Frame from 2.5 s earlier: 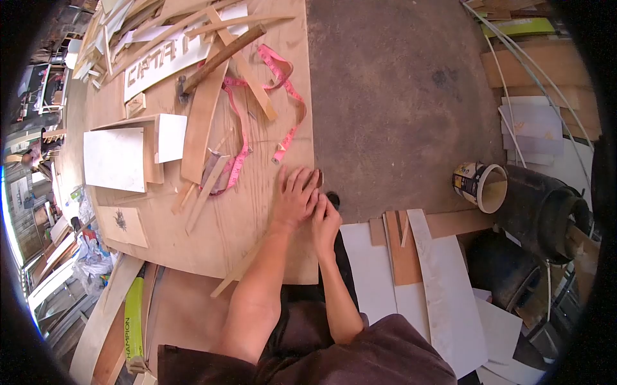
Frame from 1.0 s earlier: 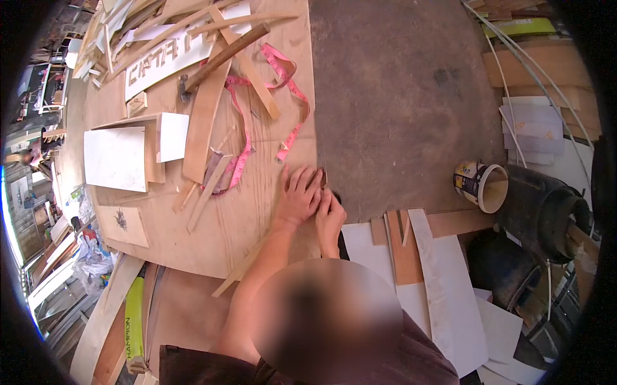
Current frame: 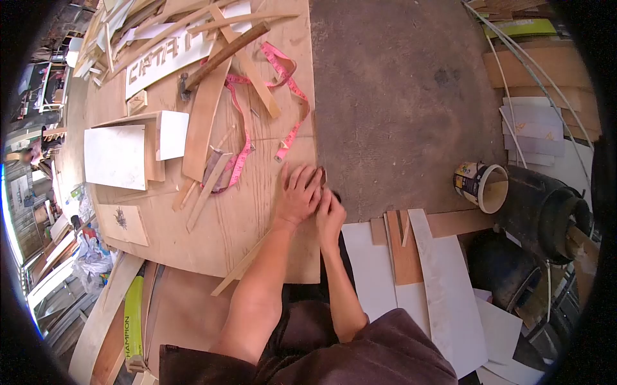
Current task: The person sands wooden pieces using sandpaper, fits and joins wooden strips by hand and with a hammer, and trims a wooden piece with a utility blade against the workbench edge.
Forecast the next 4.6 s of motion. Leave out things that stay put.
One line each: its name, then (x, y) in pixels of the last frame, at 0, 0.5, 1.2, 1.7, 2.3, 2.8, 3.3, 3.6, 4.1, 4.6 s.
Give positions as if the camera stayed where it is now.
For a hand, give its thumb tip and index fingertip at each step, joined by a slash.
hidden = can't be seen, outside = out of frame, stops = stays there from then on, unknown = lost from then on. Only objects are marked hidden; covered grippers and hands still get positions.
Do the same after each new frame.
right hand: (326, 192)/(322, 191) (326, 195)/(322, 194) (327, 188)/(323, 188) (328, 198)/(323, 198) (342, 181)/(336, 176) (330, 195)/(329, 195) (327, 192)/(328, 190) (330, 190)/(331, 189) (327, 187)/(325, 193) (327, 193)/(324, 198)

